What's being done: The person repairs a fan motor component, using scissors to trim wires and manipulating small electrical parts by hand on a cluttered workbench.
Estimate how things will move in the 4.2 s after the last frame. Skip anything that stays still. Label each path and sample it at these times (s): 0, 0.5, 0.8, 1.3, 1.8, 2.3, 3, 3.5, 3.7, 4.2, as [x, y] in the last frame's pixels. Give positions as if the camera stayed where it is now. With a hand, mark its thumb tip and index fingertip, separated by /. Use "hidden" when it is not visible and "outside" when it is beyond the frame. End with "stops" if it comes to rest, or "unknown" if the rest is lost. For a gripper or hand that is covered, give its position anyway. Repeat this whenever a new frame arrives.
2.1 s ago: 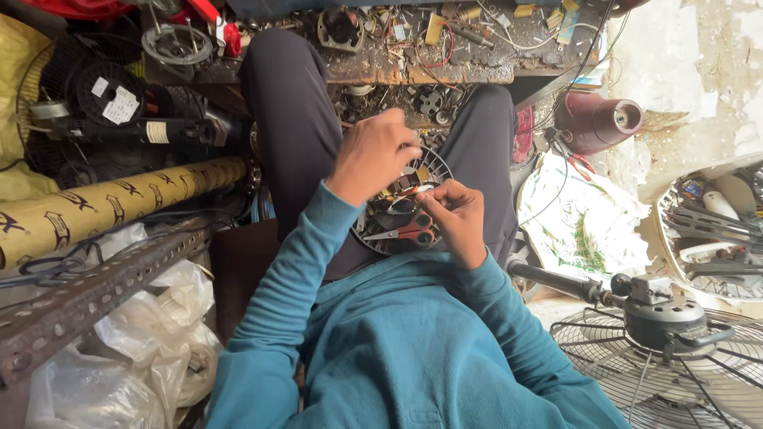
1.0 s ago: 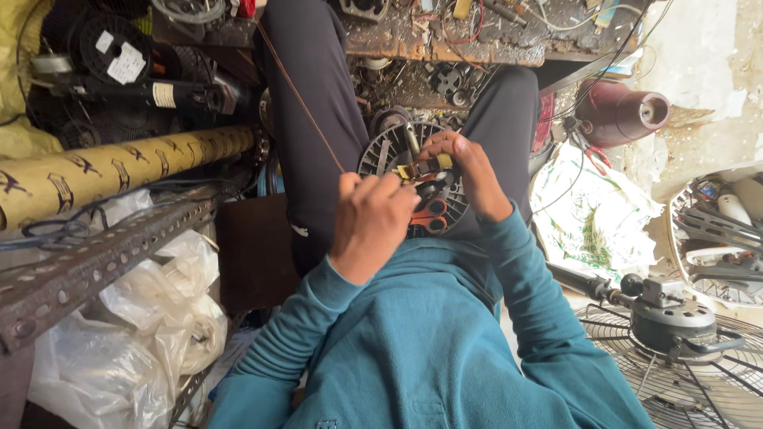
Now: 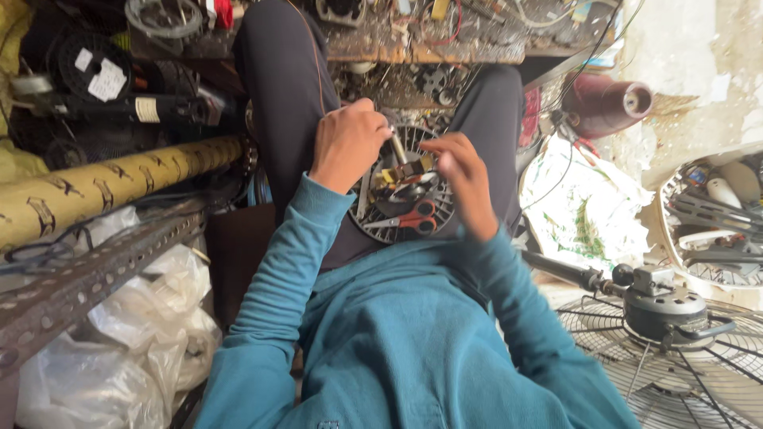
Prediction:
fan motor stator with yellow insulation: [408, 173] [410, 164] [435, 176] [408, 181] [404, 174] [403, 171] [407, 175] [405, 174] [425, 181] [403, 183]
thin copper wire: [320, 77] [306, 130] [308, 114] [312, 91] [273, 98] [258, 109] [275, 113] [297, 142] [290, 90] [288, 88]
left hand: [391, 132]/[382, 131] [421, 234]/[420, 210] [425, 193]/[424, 177] [388, 144]/[376, 145] [372, 138]/[362, 137] [351, 128]/[339, 127] [375, 173]/[369, 185] [405, 237]/[404, 221] [413, 187]/[408, 187] [376, 134]/[364, 140]
right hand: [446, 159]/[427, 155] [430, 175]/[433, 183] [428, 201]/[432, 197] [442, 138]/[414, 162] [452, 153]/[412, 161] [443, 151]/[407, 143] [436, 128]/[410, 163] [410, 223]/[411, 206] [416, 197]/[426, 202] [438, 140]/[410, 155]

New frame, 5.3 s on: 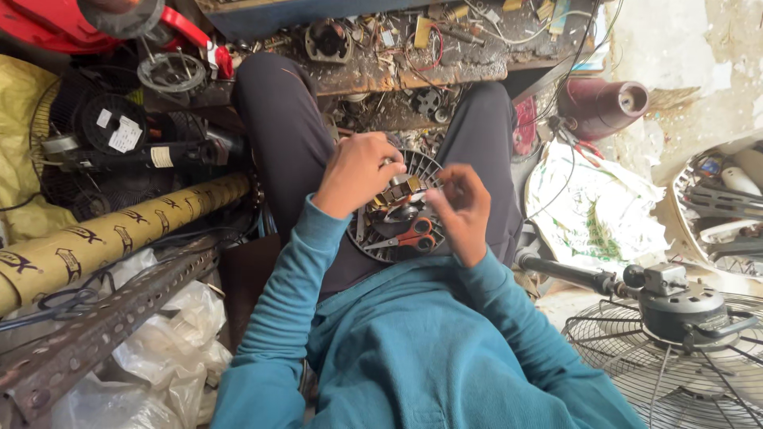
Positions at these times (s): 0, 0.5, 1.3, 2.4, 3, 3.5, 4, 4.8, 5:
fan motor stator with yellow insulation: [399, 192] [391, 191] [388, 195] [386, 200] [398, 188] [382, 194] [387, 189] [385, 198] [391, 190]
thin copper wire: hidden hidden [275, 160] [273, 125] [276, 121] [278, 118] [284, 155] [274, 152] [271, 152]
left hand: [405, 168]/[400, 163] [403, 171]/[400, 163] [402, 244]/[400, 234] [354, 162]/[347, 167] [392, 215]/[387, 216] [360, 155]/[353, 159] [394, 237]/[393, 240] [362, 162]/[354, 165] [368, 205]/[369, 210]
right hand: [427, 194]/[439, 181] [395, 201]/[407, 170] [412, 157]/[391, 177] [417, 154]/[392, 171] [407, 220]/[407, 209] [414, 166]/[392, 183] [403, 225]/[391, 217] [412, 164]/[392, 174] [412, 152]/[389, 172]

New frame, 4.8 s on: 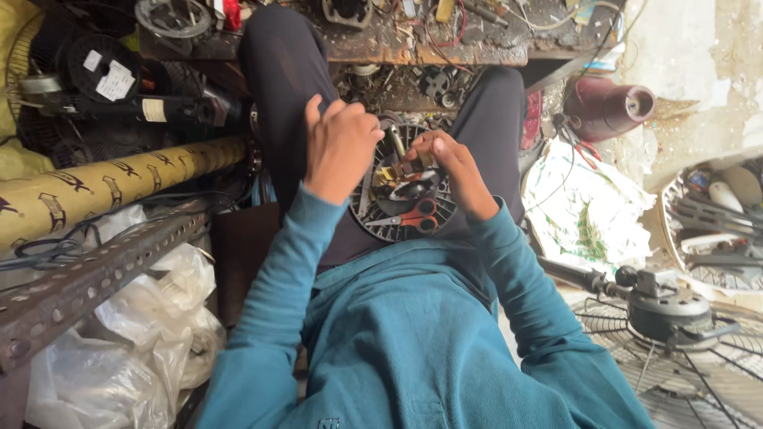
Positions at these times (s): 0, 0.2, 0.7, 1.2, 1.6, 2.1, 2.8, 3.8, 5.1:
thin copper wire: [296, 110] [294, 109] [295, 84] [297, 62] [259, 82] [291, 127] [305, 59] [279, 125] [285, 128]
left hand: [385, 132]/[376, 134] [389, 177]/[390, 183] [414, 192]/[414, 182] [376, 127]/[367, 130] [350, 116]/[343, 123] [411, 234]/[405, 219] [396, 123]/[390, 120] [392, 203]/[388, 203] [397, 223]/[390, 223]
right hand: [440, 138]/[414, 148] [440, 126]/[410, 146] [422, 196]/[424, 188] [437, 147]/[410, 153] [438, 132]/[399, 150] [429, 171]/[432, 151] [434, 164]/[435, 168] [423, 128]/[399, 152] [402, 201]/[395, 191]

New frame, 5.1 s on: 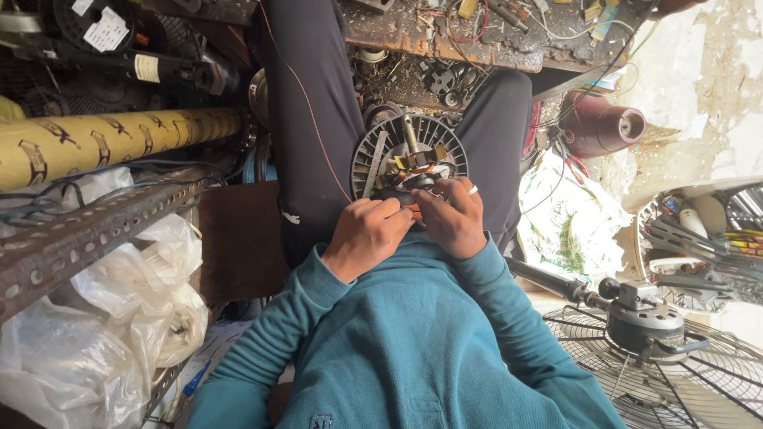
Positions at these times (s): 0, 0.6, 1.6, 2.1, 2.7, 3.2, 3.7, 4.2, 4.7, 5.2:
fan motor stator with yellow insulation: [417, 162] [419, 163] [438, 169] [419, 170] [416, 160] [414, 157] [412, 160] [420, 158] stops
thin copper wire: [310, 110] hidden [312, 2] [321, 96] [307, 47] [308, 51] [305, 95] [315, 104] [334, 102] hidden
left hand: [413, 221]/[406, 220] [418, 116]/[407, 113] [441, 148]/[432, 147] [400, 125]/[393, 125] [407, 128]/[399, 124] [404, 121]/[398, 117] [381, 112]/[373, 114] [418, 212]/[418, 196] [414, 221]/[408, 223] [442, 124]/[429, 122]
right hand: [418, 199]/[415, 188] [457, 162]/[457, 165] [437, 184]/[436, 184] [465, 123]/[429, 145] [452, 161]/[431, 141] [427, 165]/[416, 146] [450, 147]/[415, 144] [453, 137]/[441, 133] [417, 210]/[409, 191] [433, 174]/[438, 179]

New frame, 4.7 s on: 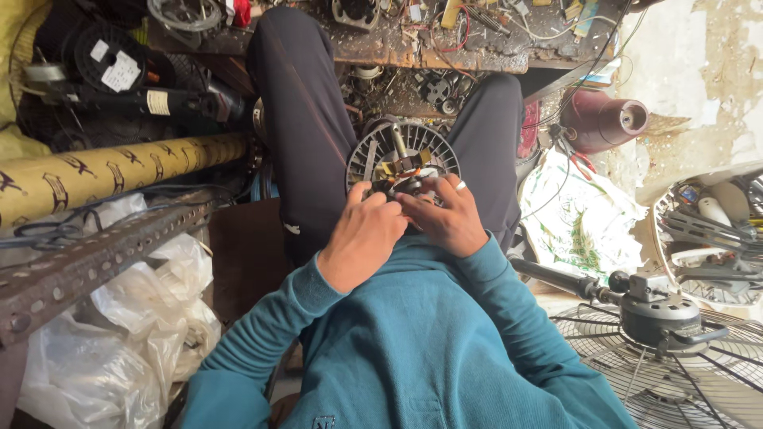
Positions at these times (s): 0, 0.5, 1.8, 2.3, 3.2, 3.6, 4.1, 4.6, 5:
fan motor stator with yellow insulation: [405, 168] [410, 167] [407, 162] [408, 163] [403, 164] [407, 164] [405, 163] [407, 165] [389, 175]
thin copper wire: [322, 117] hidden [323, 79] [300, 113] [319, 61] [310, 131] [327, 116] [293, 113] [265, 110]
left hand: [406, 225]/[401, 227] [428, 130]/[415, 129] [402, 128]/[392, 122] [404, 195]/[403, 189] [390, 128]/[382, 128] [399, 200]/[397, 205] [407, 217]/[403, 222] [420, 123]/[408, 128] [358, 139]/[350, 142]
right hand: [412, 214]/[401, 197] [425, 179]/[430, 183] [431, 166]/[436, 173] [426, 131]/[407, 142] [436, 153]/[426, 148] [428, 138]/[409, 152] [411, 211]/[401, 192] [418, 180]/[425, 178] [427, 145]/[401, 163]

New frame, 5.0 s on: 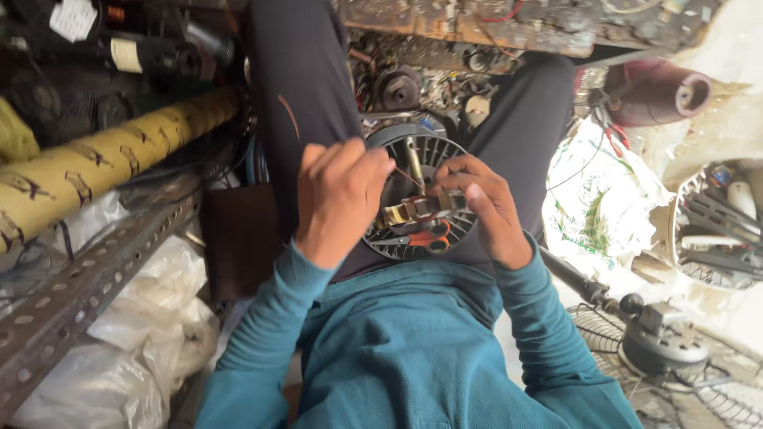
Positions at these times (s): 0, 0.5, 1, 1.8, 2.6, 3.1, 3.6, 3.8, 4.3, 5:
fan motor stator with yellow insulation: [422, 209] [416, 182] [407, 176] [424, 196] [430, 206] [443, 211] [433, 203] [422, 202] stops
thin copper wire: [290, 114] [290, 99] [303, 89] [326, 94] [316, 139] [337, 120] [361, 97] [330, 87] [330, 137] [318, 128]
left hand: [393, 162]/[383, 164] [398, 188]/[391, 186] [394, 205]/[399, 194] [406, 229]/[413, 215] [412, 240]/[415, 236] [442, 209]/[449, 200] [448, 177]/[443, 176] [419, 168]/[409, 169] [409, 239]/[407, 240] [452, 163]/[439, 167]
right hand: [472, 188]/[436, 192] [448, 165]/[424, 177] [444, 164]/[420, 165] [464, 179]/[440, 192] [448, 225]/[434, 215] [442, 228]/[440, 227] [441, 218]/[439, 219] [441, 216]/[443, 215] [458, 179]/[427, 185] [434, 226]/[432, 224]

